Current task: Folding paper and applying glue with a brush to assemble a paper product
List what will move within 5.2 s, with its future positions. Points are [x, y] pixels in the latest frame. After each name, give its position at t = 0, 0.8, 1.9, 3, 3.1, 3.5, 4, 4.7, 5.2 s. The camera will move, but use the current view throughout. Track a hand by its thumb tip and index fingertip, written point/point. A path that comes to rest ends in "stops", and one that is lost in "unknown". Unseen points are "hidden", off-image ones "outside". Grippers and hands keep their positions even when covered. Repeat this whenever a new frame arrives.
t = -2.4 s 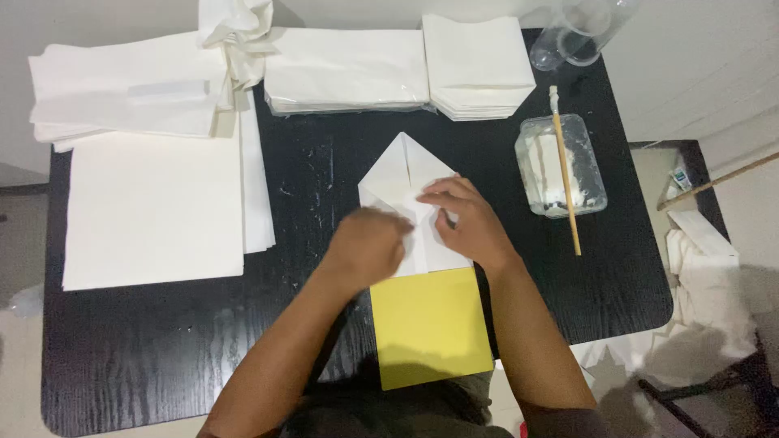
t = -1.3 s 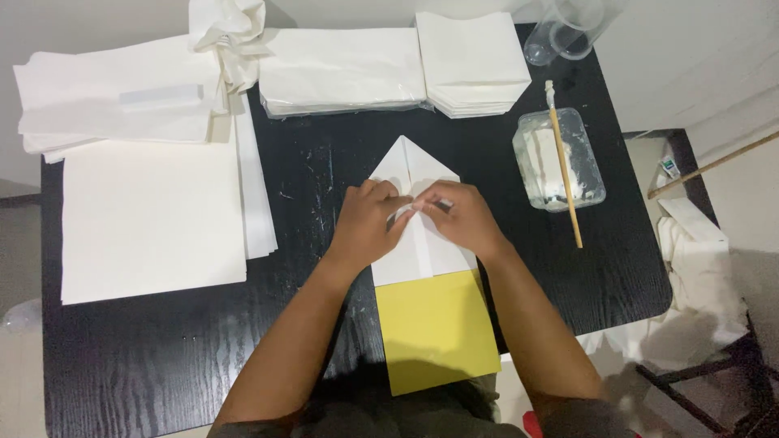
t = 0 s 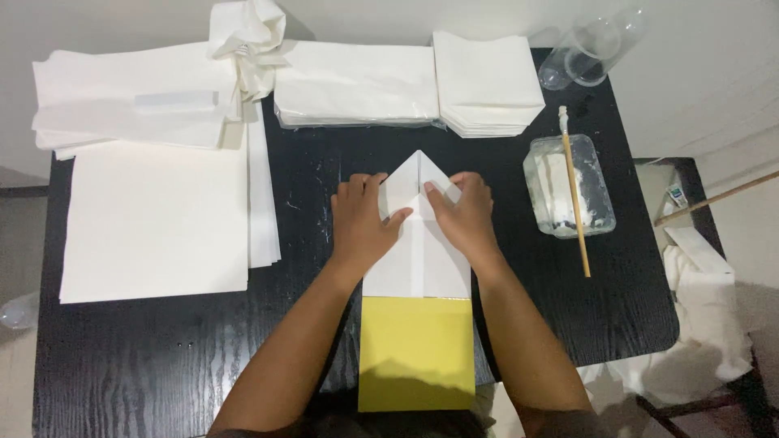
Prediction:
white folded paper bag with yellow card insert: [417, 287] [432, 281] [437, 294] [420, 305] [419, 304] [433, 294] stops
left hand: [408, 212]/[384, 176] [425, 194]/[404, 190] [428, 206]/[417, 197] [417, 190]/[418, 184] [411, 190]/[417, 188] [411, 196]/[411, 188] [418, 182]/[425, 168] [429, 193]/[426, 158] [423, 205]/[422, 180]
right hand: [429, 187]/[454, 181] [431, 204]/[458, 156] [419, 213]/[440, 169] [399, 227]/[422, 168] [397, 228]/[421, 168] [416, 213]/[447, 155] [418, 210]/[448, 153] [431, 200]/[456, 149] [431, 201]/[457, 151]

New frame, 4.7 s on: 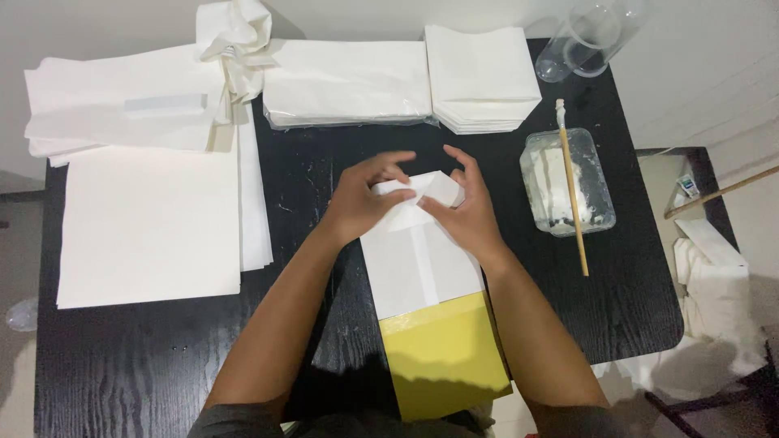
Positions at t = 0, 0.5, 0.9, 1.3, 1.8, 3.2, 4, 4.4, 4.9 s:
white folded paper bag with yellow card insert: [430, 296] [429, 295] [428, 296] [426, 299] [425, 296] [423, 266] stops
long wooden glue brush: [573, 189] [573, 189] [573, 189] [573, 189] [573, 189] [573, 189] [570, 187] [646, 206] [669, 206]
left hand: [419, 193]/[416, 158] [413, 205]/[413, 179] [389, 184]/[401, 187] [405, 213]/[407, 195] [391, 186]/[399, 184] [404, 195]/[401, 177] stops
right hand: [422, 200]/[446, 147] [421, 201]/[447, 149] [417, 202]/[443, 151] [428, 192]/[439, 153] [410, 199]/[432, 145] [445, 177]/[443, 164] [577, 204]/[558, 196] [667, 222]/[636, 213] [614, 183]/[627, 177]

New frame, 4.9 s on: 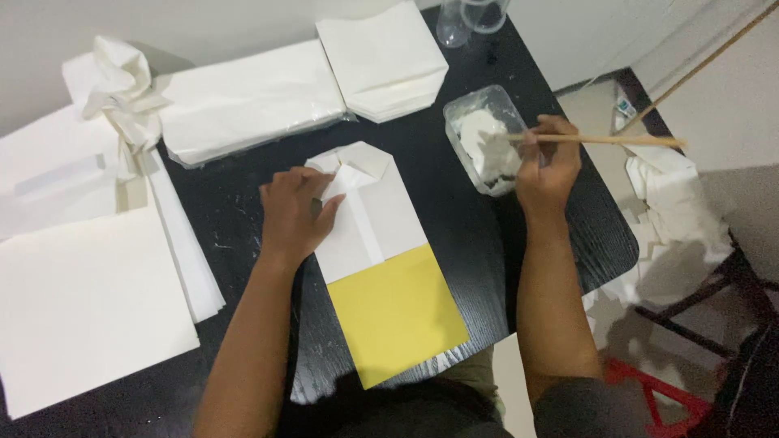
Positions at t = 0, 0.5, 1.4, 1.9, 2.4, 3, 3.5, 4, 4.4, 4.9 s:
white folded paper bag with yellow card insert: [379, 263] [378, 260] [378, 263] [379, 264] [376, 262] [378, 262] [388, 285] stops
long wooden glue brush: [584, 139] [594, 146] [602, 152] [595, 149] [588, 160] [591, 159] [590, 159] [595, 162] [612, 165] [568, 164]
left hand: [339, 198]/[332, 178] [340, 197]/[335, 178] [346, 203]/[335, 179] [342, 205]/[336, 182] [341, 206]/[334, 181] [341, 209]/[323, 176] [365, 227]/[352, 189] [369, 225]/[353, 187] [372, 227]/[367, 176] [390, 229]/[386, 184]
right hand: [530, 131]/[539, 122] [527, 141]/[531, 129] [538, 138]/[546, 128] [532, 145]/[546, 130] [529, 150]/[537, 134] [528, 148]/[538, 134] [529, 146]/[537, 133] [532, 152]/[543, 135] [557, 144]/[575, 136] [527, 152]/[545, 139]

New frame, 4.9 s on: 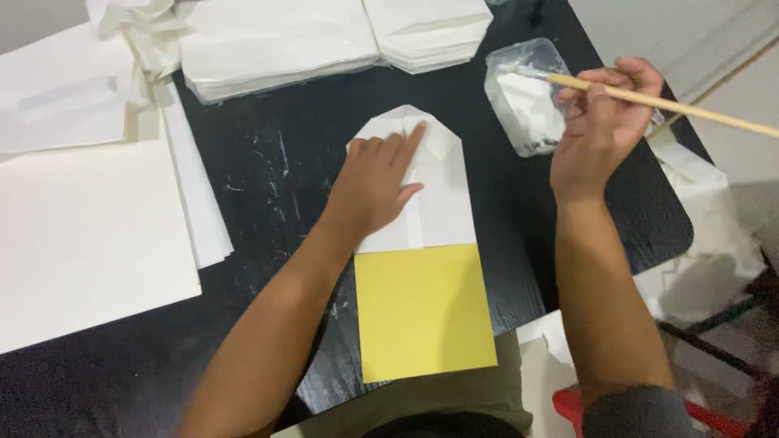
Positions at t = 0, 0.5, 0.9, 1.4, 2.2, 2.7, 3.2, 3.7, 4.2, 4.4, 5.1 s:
long wooden glue brush: [645, 100] [545, 81] [520, 87] [515, 94] [518, 90] [516, 86] [516, 85] [514, 86] [514, 87] [509, 85] [518, 77]
left hand: [422, 186]/[424, 127] [442, 217]/[437, 171] [453, 217]/[440, 173] [454, 218]/[448, 168] [451, 218]/[442, 176] [460, 226]/[451, 179] [463, 227]/[453, 178] [464, 228]/[456, 180] stops
right hand: [596, 85]/[620, 69] [456, 103]/[472, 87] [435, 121]/[450, 101] [427, 131]/[437, 108] [429, 135]/[440, 111] [444, 133]/[452, 105] [451, 130]/[458, 100] [450, 128]/[455, 101] [432, 125]/[442, 103] [435, 133]/[443, 108] [451, 107]/[461, 92]

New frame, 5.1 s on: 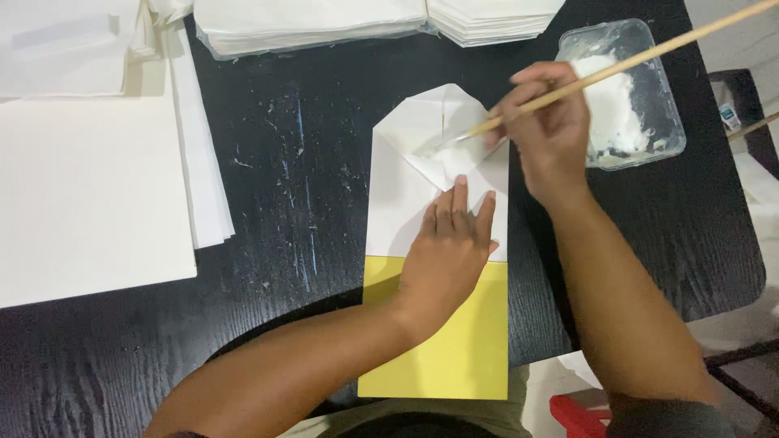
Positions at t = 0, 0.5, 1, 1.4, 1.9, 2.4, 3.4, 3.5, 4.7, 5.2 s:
long wooden glue brush: [600, 75] [608, 76] [569, 86] [550, 87] [558, 86] [576, 93] [595, 83] [607, 82] [595, 90] [586, 85]
left hand: [489, 242]/[491, 193] [496, 241]/[492, 195] [428, 181]/[442, 159] [428, 181]/[438, 165] [429, 181]/[433, 170] [433, 182]/[432, 171] [431, 182]/[430, 174] [431, 184]/[432, 174] [428, 184]/[421, 125] [431, 189]/[437, 146]
right hand: [503, 101]/[520, 83] [533, 95]/[556, 72] [522, 104]/[535, 79] [502, 116]/[512, 89] [498, 114]/[512, 93] [500, 131]/[509, 100] [525, 112]/[534, 93] [533, 101]/[546, 89] [478, 131]/[487, 112] [512, 120]/[527, 93]

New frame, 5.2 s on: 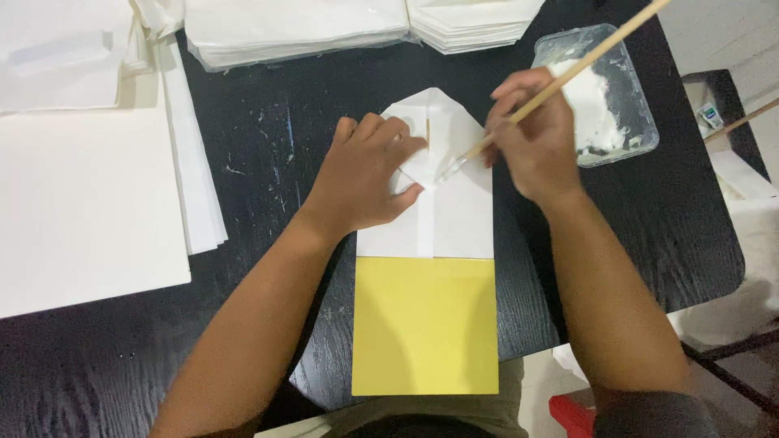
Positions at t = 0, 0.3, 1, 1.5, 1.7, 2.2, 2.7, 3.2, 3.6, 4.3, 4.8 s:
long wooden glue brush: [556, 85] [576, 73] [749, 37] outside [701, 53] [599, 90] [613, 102] [609, 85] [614, 98] stops
left hand: [418, 189]/[422, 148] [416, 187]/[416, 150] [417, 186]/[425, 148] [415, 188]/[425, 145] [415, 190]/[425, 147] [416, 185]/[425, 149] [411, 186]/[428, 147] [414, 187]/[426, 143] [414, 185]/[427, 150] [410, 148]/[406, 122] [402, 155]/[407, 147]
right hand: [491, 121]/[503, 94] [506, 101]/[511, 91] [718, 53]/[726, 1] [774, 43]/outside [683, 61]/[704, 9] [589, 91]/[601, 60] [506, 135]/[478, 98] [608, 90]/[601, 65] [554, 108]/[543, 80] [444, 172]/[440, 131] [443, 145]/[420, 121]

